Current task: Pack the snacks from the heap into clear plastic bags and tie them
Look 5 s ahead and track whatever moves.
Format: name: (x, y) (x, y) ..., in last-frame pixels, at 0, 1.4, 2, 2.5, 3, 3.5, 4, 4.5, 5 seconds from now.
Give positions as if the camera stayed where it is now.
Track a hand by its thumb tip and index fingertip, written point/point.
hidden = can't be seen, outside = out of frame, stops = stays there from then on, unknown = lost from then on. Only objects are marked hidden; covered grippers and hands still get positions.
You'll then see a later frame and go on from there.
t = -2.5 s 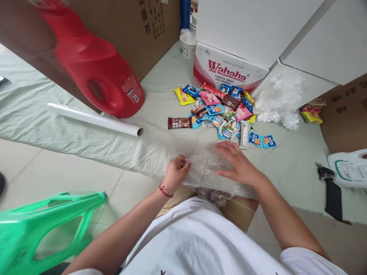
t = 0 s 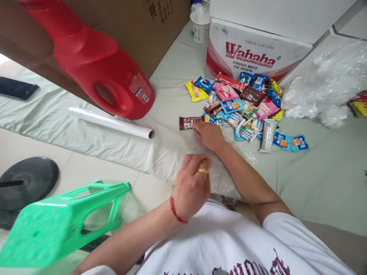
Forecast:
clear plastic sheet: (221, 170) (225, 164) (224, 164) (221, 167) (219, 172) (220, 172) (213, 174) (215, 173) (215, 172)
brown snack bar: (189, 123) (189, 123) (189, 123) (184, 118) (181, 109) (222, 153) (214, 157) (219, 160) (219, 163)
left hand: (204, 170)/(216, 162) (212, 147)/(207, 133) (212, 147)/(209, 133) (211, 147)/(208, 133) (211, 147)/(208, 133) (206, 143)/(207, 132) (201, 139)/(205, 131) (202, 139)/(206, 134) (204, 140)/(206, 134)
right hand: (196, 132)/(194, 129) (264, 137)/(257, 138) (252, 98)/(257, 90) (192, 120)/(190, 112) (186, 115)/(185, 106) (221, 163)/(218, 148) (214, 165)/(216, 153) (220, 167)/(221, 154) (217, 199)/(216, 181)

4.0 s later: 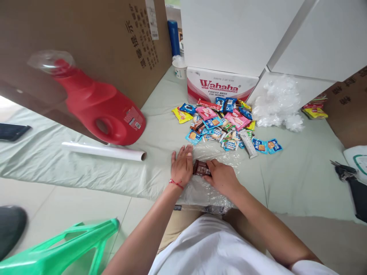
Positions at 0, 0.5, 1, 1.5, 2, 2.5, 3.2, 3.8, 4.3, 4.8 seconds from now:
clear plastic sheet: (205, 186) (207, 184) (206, 182) (201, 174) (201, 163) (205, 162) (204, 164) (192, 170) (197, 172) (217, 170)
left hand: (189, 154)/(192, 147) (190, 154)/(194, 149) (192, 155)/(194, 149) (189, 156)/(189, 151) (157, 182)/(164, 184) (196, 164)/(202, 160) (192, 164)/(197, 157) (172, 153)/(173, 154) (191, 161)/(184, 167) (212, 177)/(215, 168)
right hand: (204, 176)/(205, 165) (210, 177)/(209, 165) (211, 210)/(207, 190) (222, 183)/(220, 184) (221, 161)/(227, 168) (231, 153)/(230, 152) (210, 155)/(207, 154) (202, 186)/(196, 185) (199, 188)/(197, 185) (231, 165)/(229, 162)

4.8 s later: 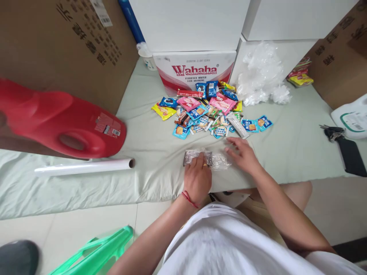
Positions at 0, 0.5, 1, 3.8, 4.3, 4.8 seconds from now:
clear plastic sheet: (211, 159) (205, 157) (196, 158) hidden hidden hidden
clear plastic sheet: hidden hidden hidden hidden (254, 101) (231, 135)
crumpled clear plastic wad: hidden hidden hidden hidden (261, 98) (239, 134)
left hand: (207, 167)/(209, 158) (205, 170)/(210, 157) (178, 167)/(182, 168) unknown
right hand: (224, 152)/(221, 149) (213, 153)/(217, 157) (197, 170)/(194, 159) (251, 90)/(256, 91) (269, 100)/(273, 100) (242, 131)/(247, 132)

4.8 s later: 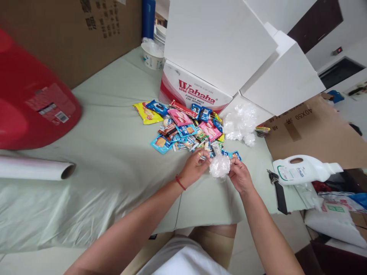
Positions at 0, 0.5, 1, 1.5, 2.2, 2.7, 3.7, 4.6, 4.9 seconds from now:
clear plastic sheet: (217, 166) (201, 152) (202, 153) (209, 160) (211, 161) (214, 158) (216, 178) (199, 182) (205, 182)
crumpled clear plastic wad: (224, 166) (223, 163) (232, 124) hidden hidden hidden hidden hidden hidden
left hand: (214, 160)/(211, 161) (200, 149)/(196, 151) (200, 151)/(194, 149) (206, 154)/(203, 157) (213, 168)/(208, 166) (208, 159)/(202, 159) (213, 171)/(207, 173) (193, 167)/(191, 177) (190, 171)/(184, 173)
right hand: (227, 165)/(230, 166) (230, 161)/(234, 164) (240, 123)/(246, 126) (213, 157)/(213, 156) (218, 159)/(217, 156) (220, 169)/(222, 171) (219, 176)/(217, 176) (203, 189)/(204, 181) (230, 184)/(229, 183)

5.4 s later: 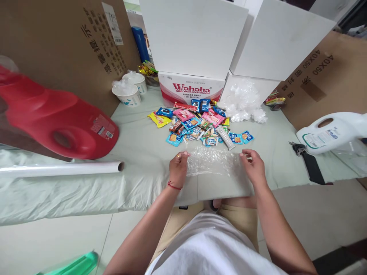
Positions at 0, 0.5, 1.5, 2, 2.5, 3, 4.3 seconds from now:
clear plastic sheet: (212, 162) (206, 163) (202, 165) (202, 164) (206, 163) (209, 168) (208, 173)
left hand: (187, 152)/(191, 157) (188, 153)/(192, 159) (191, 150)/(191, 156) (188, 151)/(188, 155) (178, 148)/(179, 151) (196, 164)/(201, 167) (198, 164)/(199, 154)
right hand: (239, 154)/(239, 153) (197, 149)/(195, 147) (196, 151)/(192, 153) (201, 156)/(197, 157) (208, 193)/(204, 195) (195, 200)/(191, 200) (228, 193)/(221, 193)

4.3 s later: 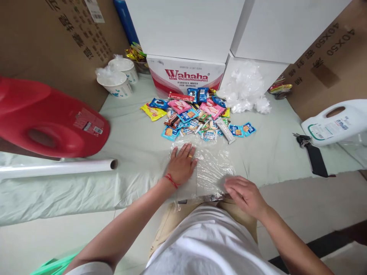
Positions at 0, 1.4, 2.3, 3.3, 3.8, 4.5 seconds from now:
clear plastic sheet: (206, 170) hidden (197, 170) (205, 173) (201, 177) (199, 179)
pink snack packet: (179, 106) (179, 106) (180, 103) (207, 150) (200, 155) (192, 163)
pink snack packet: (212, 109) (212, 109) (179, 98) (208, 147) (203, 153) (194, 161)
pale green snack stick: hidden hidden (178, 89) (187, 105) stops
right hand: (227, 191)/(220, 190) (197, 112)/(194, 109) (180, 113)/(190, 102) (213, 157)/(210, 144) (206, 164)/(205, 147) (198, 172)/(195, 155)

